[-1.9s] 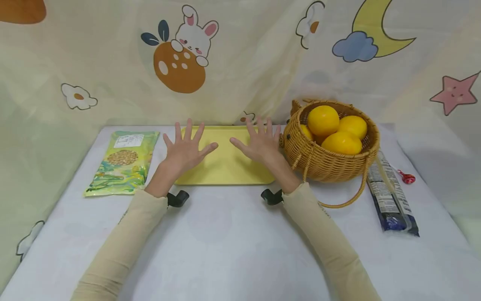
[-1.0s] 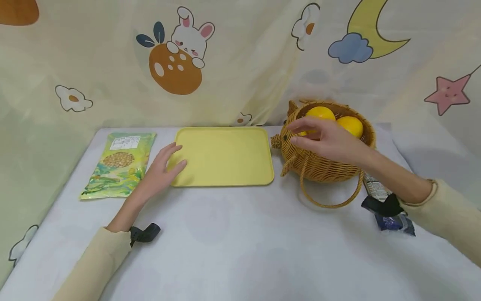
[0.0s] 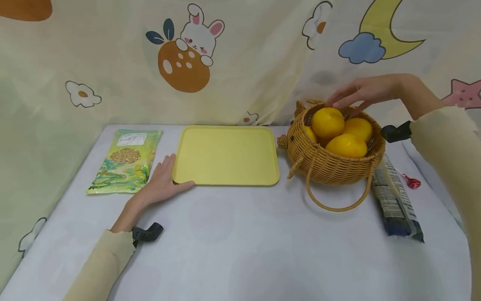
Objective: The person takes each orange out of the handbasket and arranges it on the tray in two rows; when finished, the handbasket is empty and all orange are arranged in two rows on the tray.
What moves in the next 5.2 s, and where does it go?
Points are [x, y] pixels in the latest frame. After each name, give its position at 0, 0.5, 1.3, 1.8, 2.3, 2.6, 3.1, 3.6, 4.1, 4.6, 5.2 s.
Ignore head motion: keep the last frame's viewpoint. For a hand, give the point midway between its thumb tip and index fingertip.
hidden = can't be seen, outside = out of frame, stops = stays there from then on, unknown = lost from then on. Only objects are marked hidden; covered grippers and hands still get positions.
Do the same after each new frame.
orange: [328, 123] [328, 123] [330, 126] [331, 119] [288, 75] [235, 78] [192, 98] [189, 119] [188, 127] stops
right hand: [333, 106] [329, 109] [325, 117] [328, 108] [291, 63] [234, 69] [186, 93] [184, 118] [182, 123] [182, 126] [193, 140]

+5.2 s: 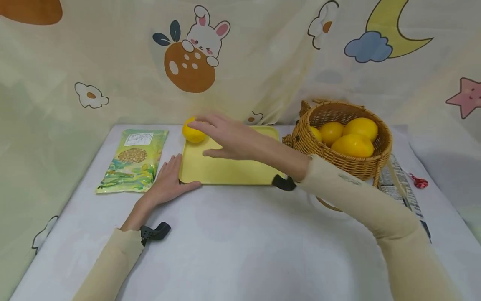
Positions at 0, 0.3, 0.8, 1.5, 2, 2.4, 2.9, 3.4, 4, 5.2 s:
orange: [352, 147] [352, 147] [352, 147] [352, 147] [353, 147] [354, 147] [318, 105] [245, 92] [220, 116] [217, 128]
right hand: [199, 140] [268, 156] [314, 125] [336, 138] [331, 144] [334, 148] [304, 94] [239, 71] [221, 100] [216, 113]

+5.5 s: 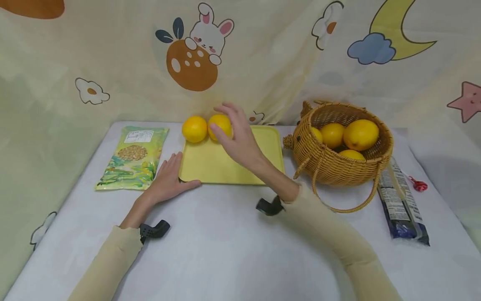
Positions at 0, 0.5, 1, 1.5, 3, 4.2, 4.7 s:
right hand: [215, 118] [286, 146] [315, 132] [335, 89] [310, 131] stops

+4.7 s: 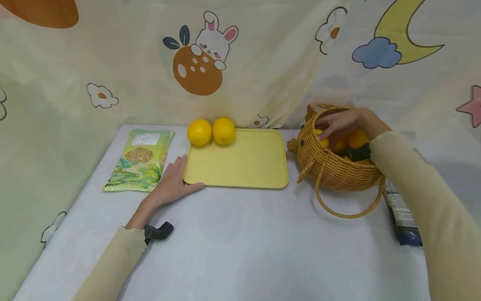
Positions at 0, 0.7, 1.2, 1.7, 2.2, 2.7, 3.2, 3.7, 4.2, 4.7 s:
orange: [321, 139] [325, 135] [336, 106] [300, 94] [278, 100] [260, 103] [248, 108] [249, 123] [246, 128] [247, 132]
right hand: [315, 135] [320, 130] [339, 98] [304, 83] [283, 82] [265, 87] [249, 96] [248, 115] [244, 119] [244, 112]

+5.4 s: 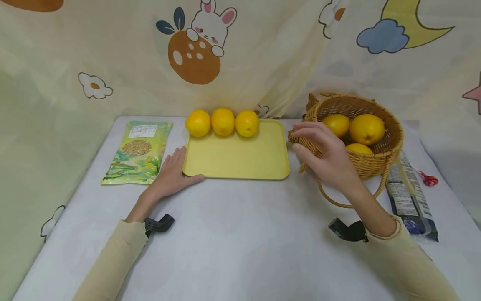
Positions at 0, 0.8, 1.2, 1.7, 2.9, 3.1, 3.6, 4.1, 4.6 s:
right hand: [296, 142] [346, 92] [342, 97] [324, 113] [321, 121] stops

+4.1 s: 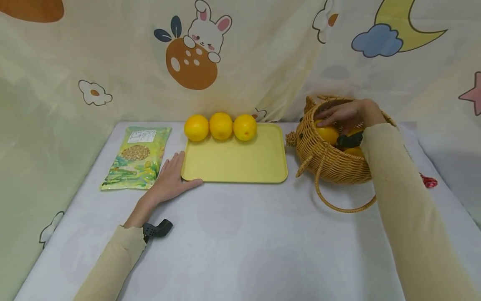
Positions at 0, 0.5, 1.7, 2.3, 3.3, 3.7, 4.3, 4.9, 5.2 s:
orange: [326, 134] [326, 131] [337, 123] [315, 90] [255, 78] [240, 73] [245, 86] [262, 101] [269, 103]
right hand: [319, 122] [319, 122] [328, 117] [319, 79] [253, 60] [247, 48] [257, 67] [275, 84] [283, 87]

